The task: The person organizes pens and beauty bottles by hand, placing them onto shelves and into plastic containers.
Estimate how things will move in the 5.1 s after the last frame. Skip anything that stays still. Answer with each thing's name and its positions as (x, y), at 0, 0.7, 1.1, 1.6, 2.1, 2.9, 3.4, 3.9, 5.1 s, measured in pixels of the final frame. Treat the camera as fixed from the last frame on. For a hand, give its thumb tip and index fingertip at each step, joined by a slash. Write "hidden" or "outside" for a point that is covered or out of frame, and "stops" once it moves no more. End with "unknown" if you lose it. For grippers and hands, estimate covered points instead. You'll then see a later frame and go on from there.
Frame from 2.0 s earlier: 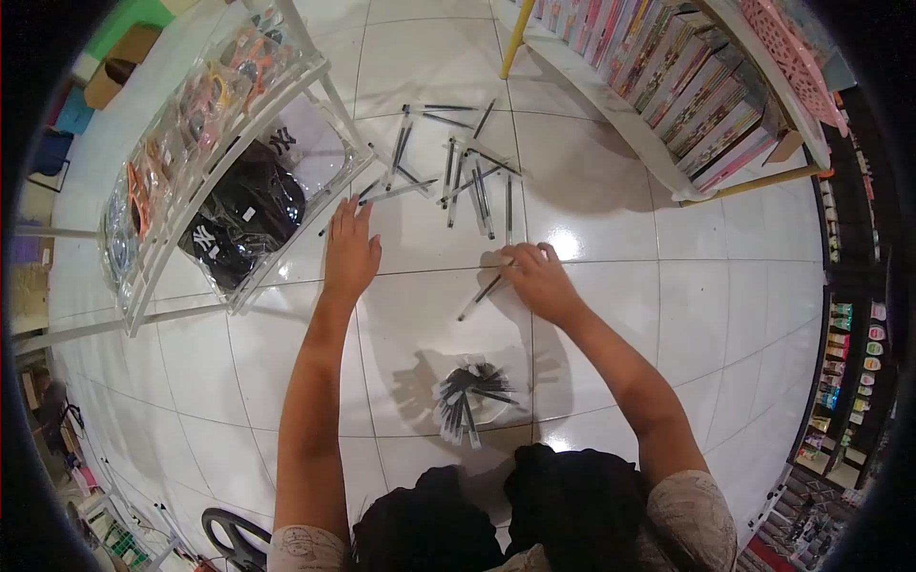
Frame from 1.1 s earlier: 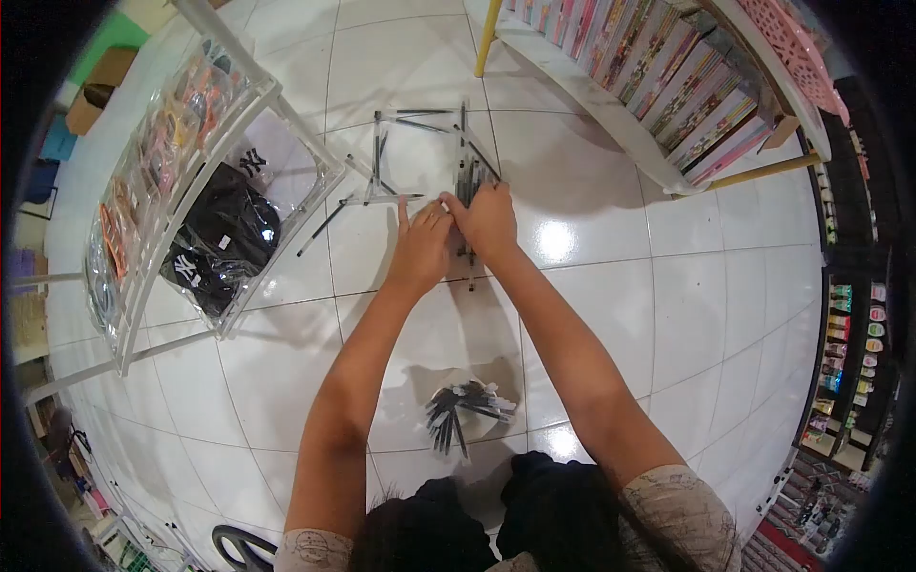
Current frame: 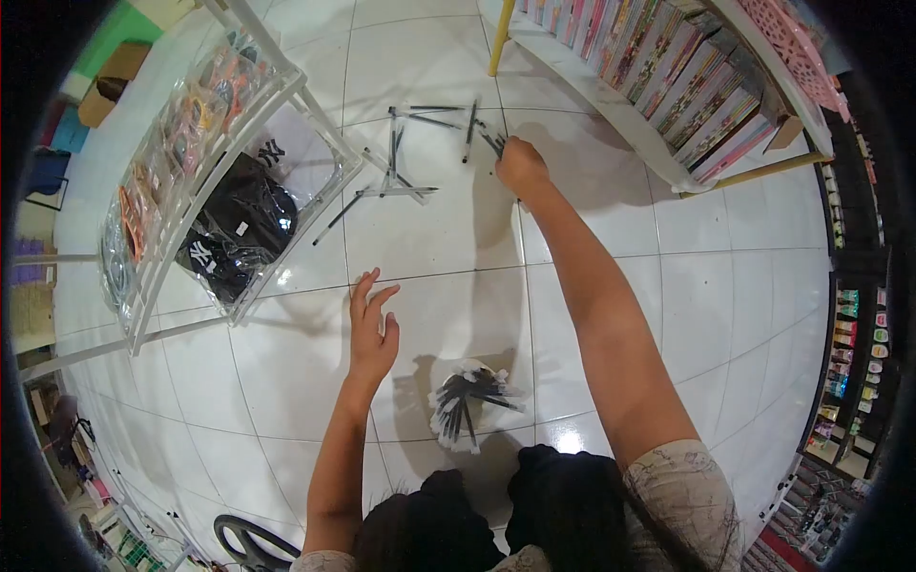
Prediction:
bunch of black gel pens: (505, 153) (527, 304) (551, 376) (481, 436) (508, 445) (483, 457) (498, 423) (546, 493) (499, 466)
black gel pen: hidden hidden hidden hidden hidden (469, 480) (388, 488) (487, 548) hidden
left hand: (387, 316)/(398, 288) (457, 327)/(519, 315) (452, 420)/(486, 441) (406, 422)/(448, 404) (425, 510)/(399, 453) (439, 509)/(424, 511) (299, 514)/(284, 511) (487, 537)/(478, 548) (352, 506)/(337, 506)
right hand: (501, 159)/(512, 155) (523, 231)/(501, 242) (557, 327)/(547, 343) (440, 476)/(439, 446) (464, 466)/(477, 435) (466, 488)/(483, 451) (474, 446)/(493, 428) (507, 480)/(508, 481) (469, 489)/(485, 470)

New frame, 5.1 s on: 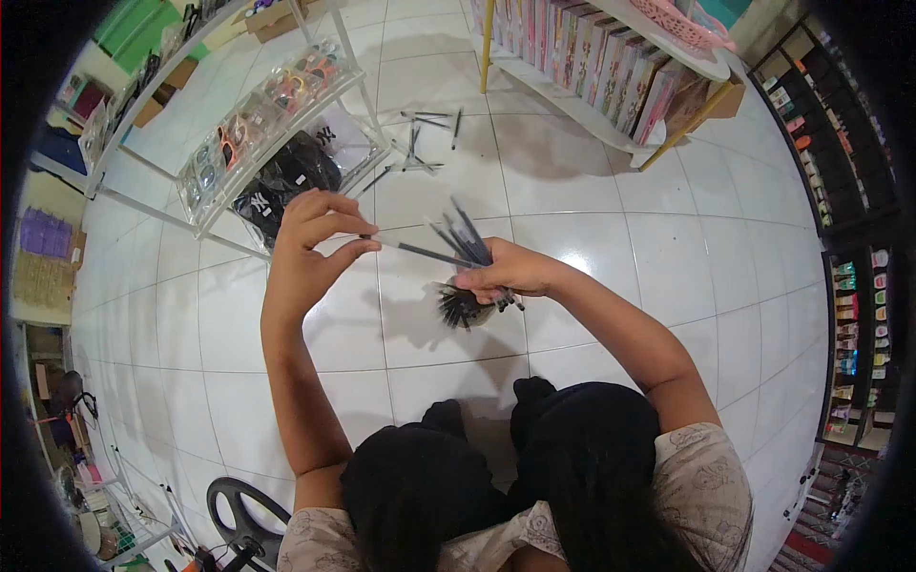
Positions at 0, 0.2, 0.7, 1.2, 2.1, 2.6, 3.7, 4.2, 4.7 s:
bunch of black gel pens: (477, 255) (499, 227) (562, 212) (488, 257) (493, 232) (521, 237) (484, 281) hidden hidden
black gel pen: (425, 253) (425, 173) hidden hidden hidden hidden hidden hidden hidden
left hand: (371, 249)/(364, 230) (380, 233)/(364, 224) (468, 349)/(457, 273) (491, 312)/(436, 240) (484, 297)/(435, 248) (467, 275)/(445, 257) (442, 278)/(445, 258) (448, 279)/(460, 266) (414, 256)/(428, 240)
right hand: (456, 280)/(470, 280) (476, 227)/(473, 243) (530, 223)/(540, 222) (473, 288)/(480, 269) (475, 223)/(472, 242) (493, 232)/(493, 244) (496, 302)/(510, 248) (470, 319)/(471, 256) (479, 284)/(484, 229)

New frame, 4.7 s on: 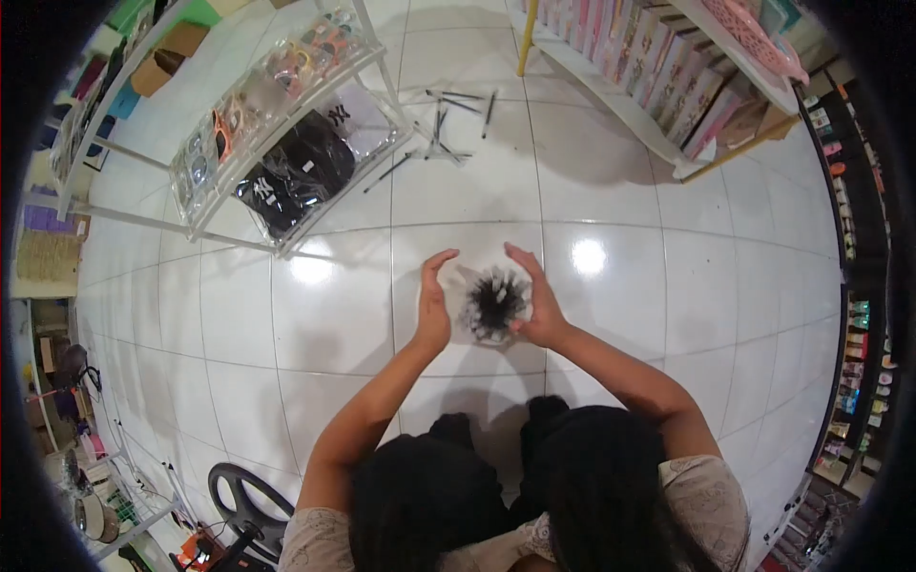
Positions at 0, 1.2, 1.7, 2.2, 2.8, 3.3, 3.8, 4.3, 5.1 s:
bunch of black gel pens: (448, 120) (448, 120) (450, 123) (453, 124) (457, 136) (421, 150) (443, 147) (469, 147) (488, 109)
left hand: (434, 278)/(450, 254) (406, 187)/(396, 162) (405, 188)/(397, 165) (405, 188)/(401, 167) (409, 186)/(396, 164) (407, 192)/(403, 161) (408, 182)/(400, 162) stops
right hand: (505, 317)/(516, 250) (476, 154)/(476, 145) (457, 139)/(471, 137) (455, 131)/(461, 128) (463, 125)/(456, 122) (409, 145)/(431, 127) (434, 140)/(441, 126) (457, 137)/(458, 130) (465, 106)/(479, 115)

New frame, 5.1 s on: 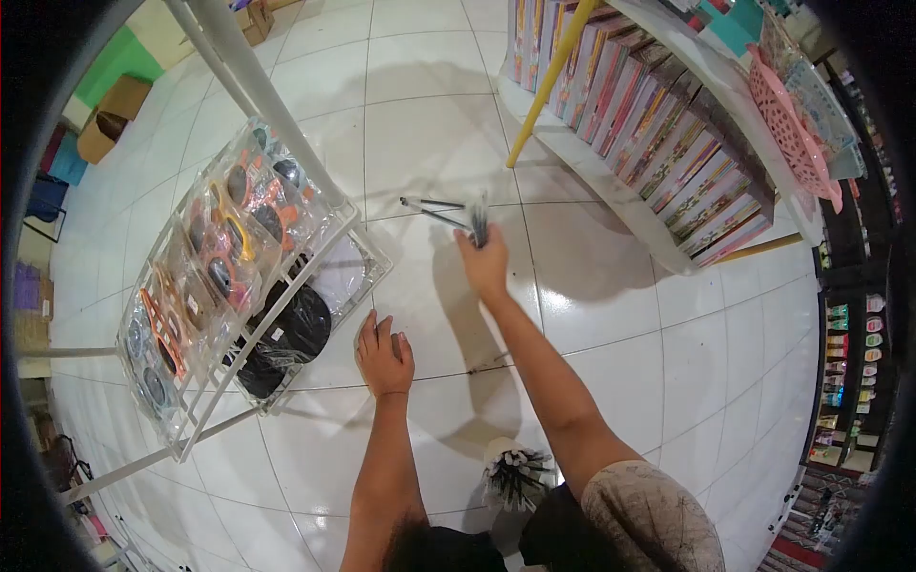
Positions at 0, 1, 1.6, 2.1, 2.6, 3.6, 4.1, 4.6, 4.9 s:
white cup of black pens: (514, 473) (514, 473) (514, 473) (514, 473) (514, 473) (514, 473) (514, 473) (506, 461) (487, 463)
bunch of black gel pens: (479, 226) (454, 231) (435, 169) (480, 274) (609, 468) (585, 475) (546, 490) hidden hidden
left hand: (401, 337)/(389, 320) (400, 337)/(389, 320) (401, 337)/(389, 318) (406, 336)/(388, 319) (485, 501)/(466, 458) (525, 485)/(494, 458) (522, 490)/(490, 462) (528, 492)/(510, 455) (514, 482)/(503, 462)
right hand: (456, 235)/(473, 242) (458, 196)/(443, 229) (421, 179)/(442, 178) (457, 272)/(471, 278) (594, 447)/(594, 454) (585, 450)/(572, 470) (524, 488)/(534, 476) (535, 499)/(553, 461) (560, 497)/(572, 451)

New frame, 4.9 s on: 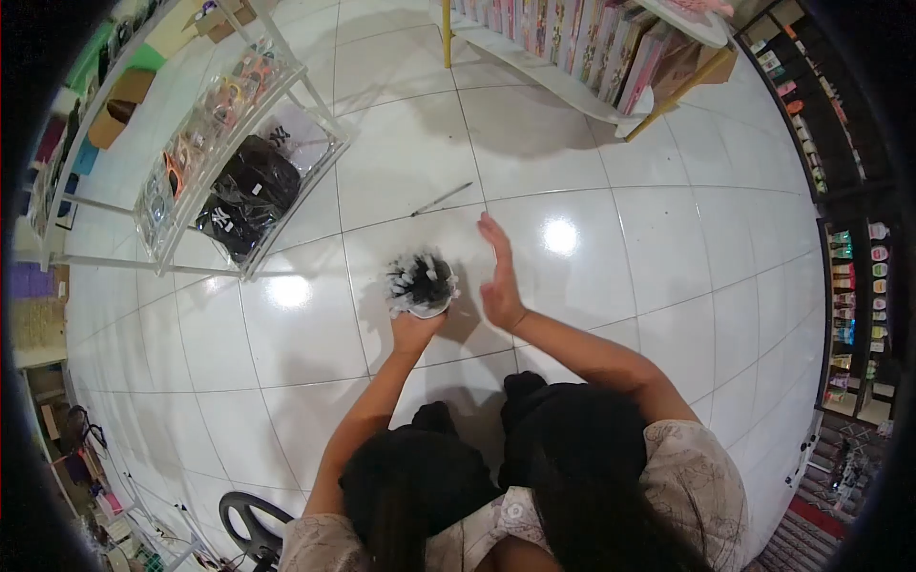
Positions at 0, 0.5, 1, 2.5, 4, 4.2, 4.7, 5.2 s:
white cup of black pens: (422, 286) (389, 273) (380, 242) hidden hidden hidden hidden hidden
black gel pen: (442, 199) (437, 185) (468, 188) hidden hidden hidden hidden hidden
left hand: (450, 308)/(439, 286) (418, 293)/(404, 264) (421, 271)/(398, 239) unknown
right hand: (470, 278)/(478, 228) (455, 187)/(450, 173) (465, 191)/(480, 194) unknown

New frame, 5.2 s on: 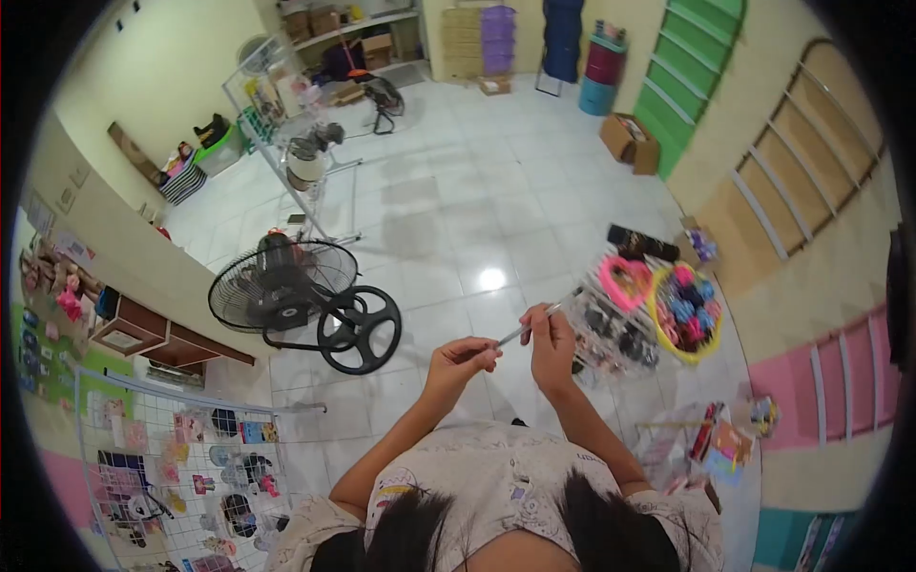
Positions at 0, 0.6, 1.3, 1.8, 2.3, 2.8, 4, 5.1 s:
black gel pen: (524, 327) (416, 158) (408, 47) (370, 41) (326, 49) (275, 71) (174, 161) (147, 307)
left hand: (491, 352)/(495, 344) (405, 155)/(404, 162) (393, 51)/(395, 56) (366, 44)/(368, 47) (328, 51)/(329, 54) (283, 68)/(282, 73) (178, 156)/(179, 159) (149, 298)/(152, 301)
right hand: (539, 312)/(528, 323) (406, 152)/(405, 146) (396, 53)/(397, 53) (368, 43)/(368, 47) (327, 51)/(328, 54) (279, 69)/(279, 72) (180, 158)/(182, 159) (113, 264)/(115, 264)

